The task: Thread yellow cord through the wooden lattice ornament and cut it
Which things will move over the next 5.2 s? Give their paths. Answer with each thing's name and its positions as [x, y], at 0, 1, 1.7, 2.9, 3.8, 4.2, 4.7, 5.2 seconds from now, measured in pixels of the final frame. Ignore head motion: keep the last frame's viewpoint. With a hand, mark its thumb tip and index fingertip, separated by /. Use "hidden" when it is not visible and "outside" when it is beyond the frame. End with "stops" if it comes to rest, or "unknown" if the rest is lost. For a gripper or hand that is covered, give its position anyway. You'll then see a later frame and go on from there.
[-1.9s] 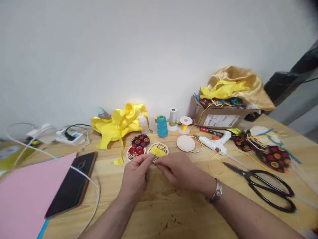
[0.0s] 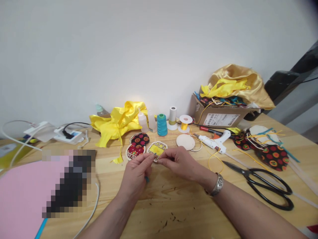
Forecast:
left hand: [155, 155]/[155, 157] [156, 156]/[156, 156] [158, 158]/[159, 158] [158, 158]/[156, 164] [159, 160]/[154, 165] [155, 155]/[152, 160] [155, 155]/[153, 156] [160, 160]/[159, 160]
right hand: [159, 159]/[162, 167] [158, 163]/[166, 170] [158, 157]/[158, 158] [159, 156]/[161, 160] [159, 158]/[160, 160] [160, 159]/[158, 164] [161, 165]/[158, 165] [161, 167]/[160, 168]

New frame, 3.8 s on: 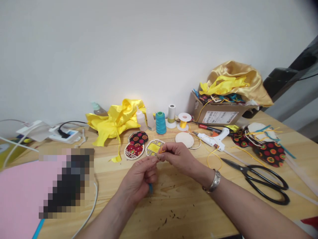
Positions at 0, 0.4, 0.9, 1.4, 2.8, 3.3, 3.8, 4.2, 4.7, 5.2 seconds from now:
left hand: [157, 158]/[153, 164] [154, 153]/[151, 159] [154, 153]/[152, 155] [159, 159]/[158, 158] [153, 153]/[152, 154] [163, 161]/[163, 162] [158, 159]/[159, 162] [154, 154]/[155, 156] [155, 155]/[154, 159] [157, 156]/[157, 159]
right hand: [158, 156]/[159, 159] [158, 157]/[157, 162] [159, 163]/[157, 163] [160, 166]/[158, 167] [159, 164]/[161, 169] [165, 154]/[162, 157] [162, 152]/[160, 157] [160, 156]/[160, 160] [159, 163]/[159, 164] [162, 160]/[158, 162]

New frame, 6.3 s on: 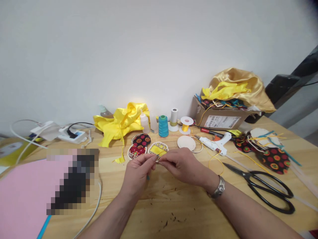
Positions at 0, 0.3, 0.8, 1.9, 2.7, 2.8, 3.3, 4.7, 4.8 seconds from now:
teal tassel with yellow cord: [157, 159] [157, 160] [163, 161] [157, 159] [157, 159] [158, 159] [157, 159] [154, 158] [154, 158]
left hand: [156, 156]/[156, 159] [158, 157]/[157, 160] [165, 162]/[166, 166] [157, 156]/[157, 158] [158, 156]/[158, 160] [160, 158]/[159, 163] [157, 156]/[157, 159] [155, 155]/[155, 155] [156, 155]/[155, 155]
right hand: [163, 162]/[162, 167] [162, 163]/[161, 168] [166, 158]/[167, 163] [160, 164]/[161, 167] [160, 154]/[164, 158] [163, 153]/[165, 159] [158, 162]/[154, 158] [160, 163]/[160, 167] [160, 163]/[161, 167]

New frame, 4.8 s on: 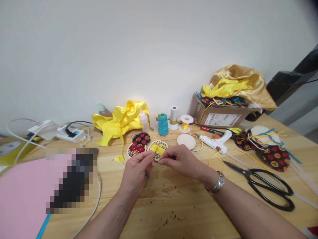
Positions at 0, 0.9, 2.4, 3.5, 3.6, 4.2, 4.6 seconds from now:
black scissors: [260, 183] [260, 183] [260, 183] [260, 183] [260, 183] [274, 182] [195, 180]
teal tassel with yellow cord: [154, 157] [157, 159] [156, 159] [143, 155] [144, 155] [146, 154] [146, 154]
left hand: [155, 153]/[155, 154] [159, 157]/[158, 163] [158, 155]/[157, 158] [146, 150]/[145, 153] [147, 150]/[146, 152] [148, 151]/[149, 153] [149, 151]/[149, 153]
right hand: [160, 162]/[160, 166] [162, 161]/[163, 165] [160, 163]/[161, 169] [187, 178]/[184, 179] [219, 172]/[211, 166] [266, 185]/[273, 193] [189, 192]/[194, 174]

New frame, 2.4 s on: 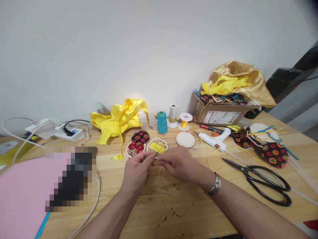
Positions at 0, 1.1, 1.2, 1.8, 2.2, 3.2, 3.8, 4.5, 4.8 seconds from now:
black scissors: [259, 179] [259, 179] [259, 179] [271, 178] [193, 178] [226, 169] [235, 172] stops
teal tassel with yellow cord: [155, 157] [142, 153] [142, 153] [145, 153] [145, 152] [148, 155] [150, 160] [159, 172] [160, 171]
left hand: [156, 153]/[156, 156] [144, 148]/[143, 151] [145, 149]/[144, 150] [146, 149]/[147, 151] [147, 149]/[147, 151] [150, 151]/[150, 154] [153, 156]/[154, 160] [161, 170]/[158, 177] [160, 167]/[160, 173]
right hand: [159, 161]/[160, 167] [186, 175]/[183, 177] [218, 169]/[209, 164] [263, 181]/[270, 189] [187, 189]/[193, 172] [230, 162]/[228, 169] [167, 179]/[169, 189] [162, 172]/[162, 177] [166, 179]/[161, 182]

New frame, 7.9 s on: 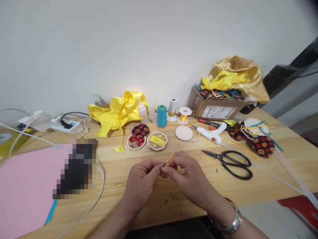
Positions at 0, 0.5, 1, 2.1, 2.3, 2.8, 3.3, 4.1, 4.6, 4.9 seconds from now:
teal tassel with yellow cord: [163, 165] [163, 164] [162, 164] [163, 165] [163, 165] [164, 167] [164, 167] [163, 169] [158, 174] [163, 165]
left hand: [166, 164]/[166, 171] [164, 164]/[167, 162] [161, 164]/[164, 167] [164, 164]/[164, 172] [164, 165]/[166, 172] [164, 167]/[169, 169] [164, 169]/[169, 166] [165, 170]/[170, 168] [165, 169]/[170, 173] [163, 167]/[166, 173]
right hand: [166, 168]/[166, 176] [164, 169]/[163, 174] [167, 167]/[167, 175] [168, 168]/[165, 177] [168, 168]/[166, 177] [167, 168]/[168, 177] [168, 168]/[168, 174] [168, 167]/[165, 171] [170, 166]/[167, 174] [174, 160]/[175, 168]

